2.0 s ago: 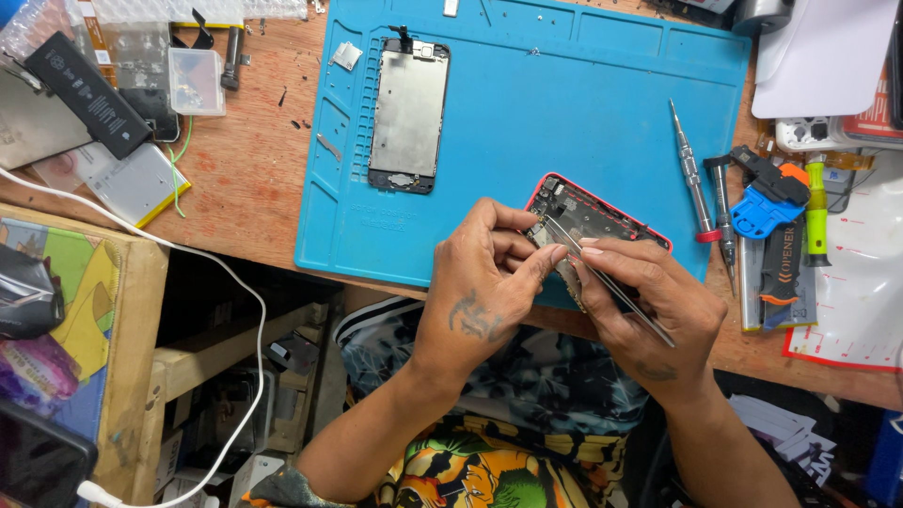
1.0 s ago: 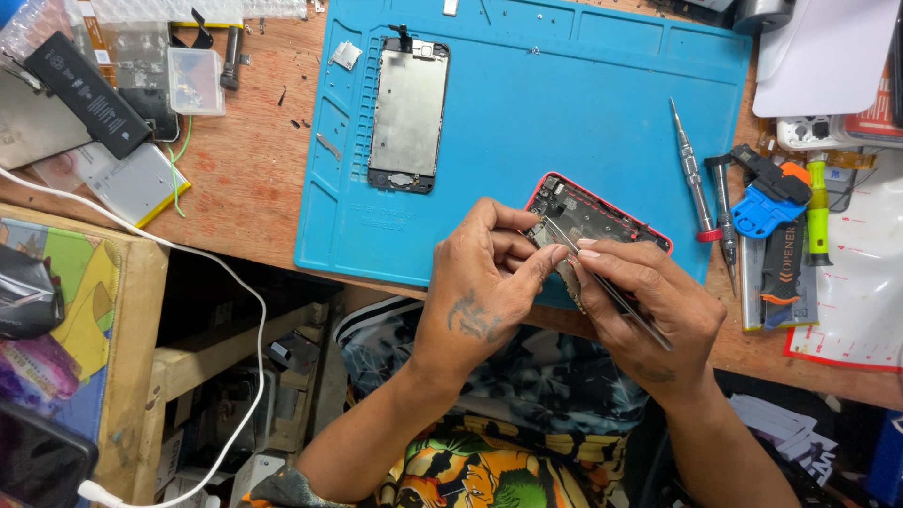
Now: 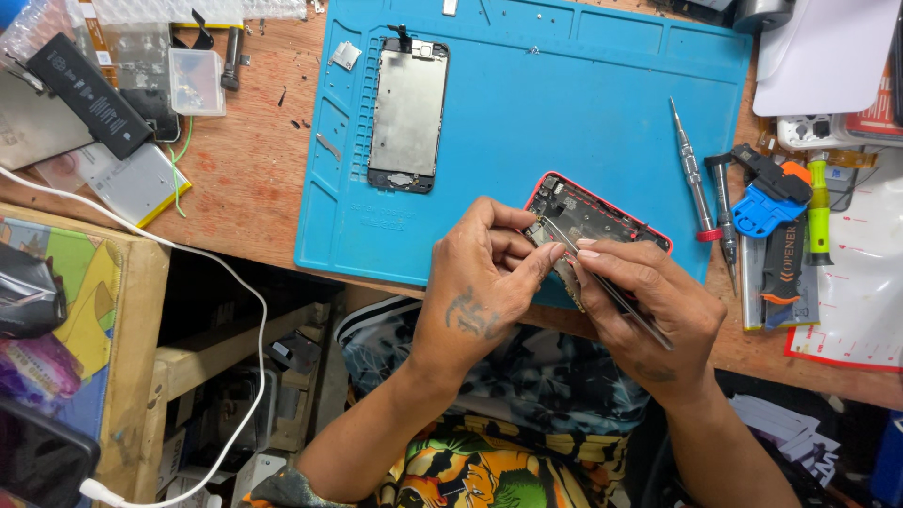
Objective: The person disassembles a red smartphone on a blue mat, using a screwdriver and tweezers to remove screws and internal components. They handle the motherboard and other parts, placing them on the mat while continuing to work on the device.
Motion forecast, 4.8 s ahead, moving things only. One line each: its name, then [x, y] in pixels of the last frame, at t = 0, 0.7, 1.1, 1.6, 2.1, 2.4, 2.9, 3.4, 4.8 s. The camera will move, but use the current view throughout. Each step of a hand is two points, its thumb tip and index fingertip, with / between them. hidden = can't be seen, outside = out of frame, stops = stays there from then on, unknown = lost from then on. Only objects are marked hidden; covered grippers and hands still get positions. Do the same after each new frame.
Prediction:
metal tweezers: [607, 282] [604, 283] [606, 282] [606, 282] [605, 283] [604, 283] [603, 285] [602, 287] [653, 279]
right hand: [575, 269]/[588, 251] [572, 271]/[585, 253] [577, 268]/[590, 252] [573, 269]/[587, 250] [572, 270]/[585, 254] [572, 272]/[582, 254] [573, 274]/[581, 255] [572, 275]/[580, 257] [617, 249]/[632, 234]

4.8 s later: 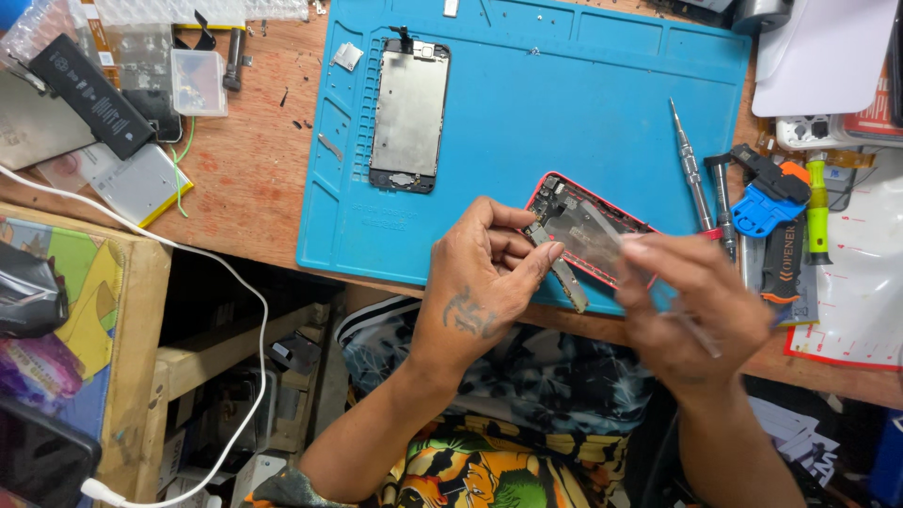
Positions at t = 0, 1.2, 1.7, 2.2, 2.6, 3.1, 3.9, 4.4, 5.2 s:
metal tweezers: [653, 278] [666, 120] stops
right hand: [617, 249]/[632, 234] [562, 233]/[562, 211] [558, 234]/[557, 214] [556, 240]/[552, 215] [554, 235]/[553, 215] [553, 233]/[551, 213] [554, 241]/[553, 215] [558, 244]/[548, 218] [570, 238]/[544, 224]

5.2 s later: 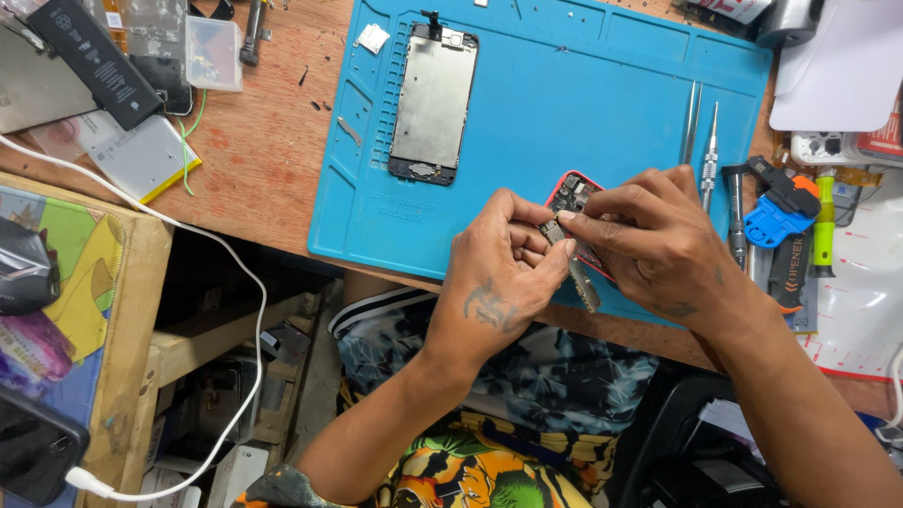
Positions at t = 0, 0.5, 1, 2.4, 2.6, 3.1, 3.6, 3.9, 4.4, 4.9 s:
right hand: [587, 241]/[564, 224] [590, 236]/[566, 224] [593, 236]/[570, 223] [593, 237]/[568, 221] [592, 237]/[567, 221] [585, 240]/[564, 223] [584, 246]/[563, 224] [581, 249]/[560, 224] [588, 253]/[562, 220] [582, 235]/[578, 213]

